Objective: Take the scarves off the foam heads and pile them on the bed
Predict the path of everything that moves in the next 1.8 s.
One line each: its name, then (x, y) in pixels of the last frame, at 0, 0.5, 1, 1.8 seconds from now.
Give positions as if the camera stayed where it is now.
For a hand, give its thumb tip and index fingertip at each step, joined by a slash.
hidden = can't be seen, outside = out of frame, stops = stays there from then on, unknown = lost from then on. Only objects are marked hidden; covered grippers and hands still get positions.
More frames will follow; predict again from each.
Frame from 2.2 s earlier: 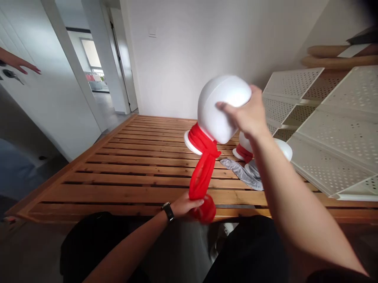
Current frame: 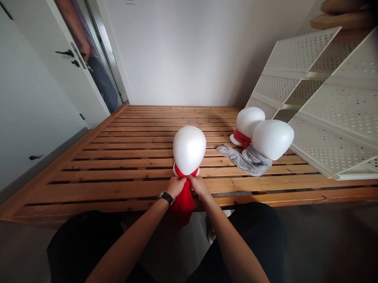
left hand: (188, 178)/(186, 181) (178, 174)/(179, 171) (181, 176)/(184, 176) (179, 175)/(180, 173)
right hand: (188, 174)/(190, 184) (202, 169)/(201, 176) (189, 176)/(192, 184) (194, 175)/(199, 182)

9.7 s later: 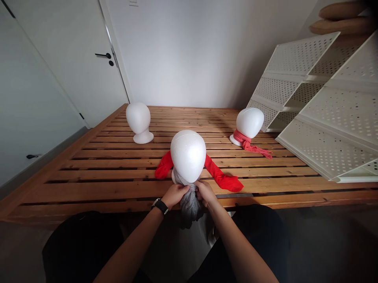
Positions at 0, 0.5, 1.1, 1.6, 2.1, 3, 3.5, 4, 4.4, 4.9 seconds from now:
white foam head: (188, 157) (188, 157) (188, 157) (188, 157) (188, 157) (188, 157) (188, 157) (188, 157) (195, 164) (147, 148)
gray scarf: (190, 201) (189, 206) (183, 198) (188, 200) (191, 194) (195, 198) (229, 181) (225, 172) (196, 149) (196, 149)
left hand: (192, 185)/(191, 192) (193, 182)/(193, 192) (182, 185)/(184, 185) (191, 189)/(190, 194) (185, 188)/(186, 190) (188, 197)/(190, 201) (161, 162)/(161, 161) (162, 162)/(158, 161) (186, 190)/(183, 175) (160, 174)/(149, 158)
right hand: (192, 179)/(195, 185) (190, 183)/(193, 188) (215, 170)/(213, 175) (194, 190)/(200, 201) (212, 184)/(217, 195) (198, 201)/(201, 203) unknown

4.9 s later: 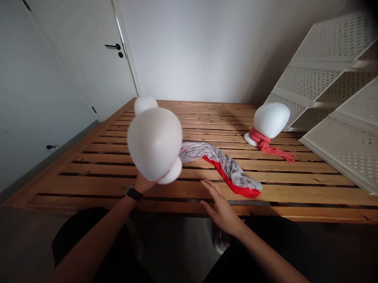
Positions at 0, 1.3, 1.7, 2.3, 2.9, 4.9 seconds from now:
white foam head: (155, 145) (134, 129) stops
white foam head: (269, 123) (270, 121) (267, 118) (255, 104) (193, 164) (202, 169)
coral pink scarf: (263, 144) (263, 139) (259, 144) (246, 163) (196, 205) (183, 190)
right hand: (204, 201)/(201, 182) (258, 144)/(271, 140) unknown

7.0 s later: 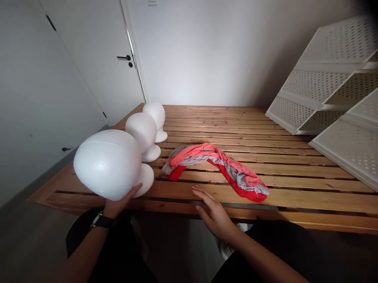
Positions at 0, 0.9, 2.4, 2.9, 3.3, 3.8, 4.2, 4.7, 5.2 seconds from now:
right hand: (198, 206)/(191, 189) (217, 209)/(213, 183) (213, 219)/(206, 185) (212, 219)/(206, 186) stops

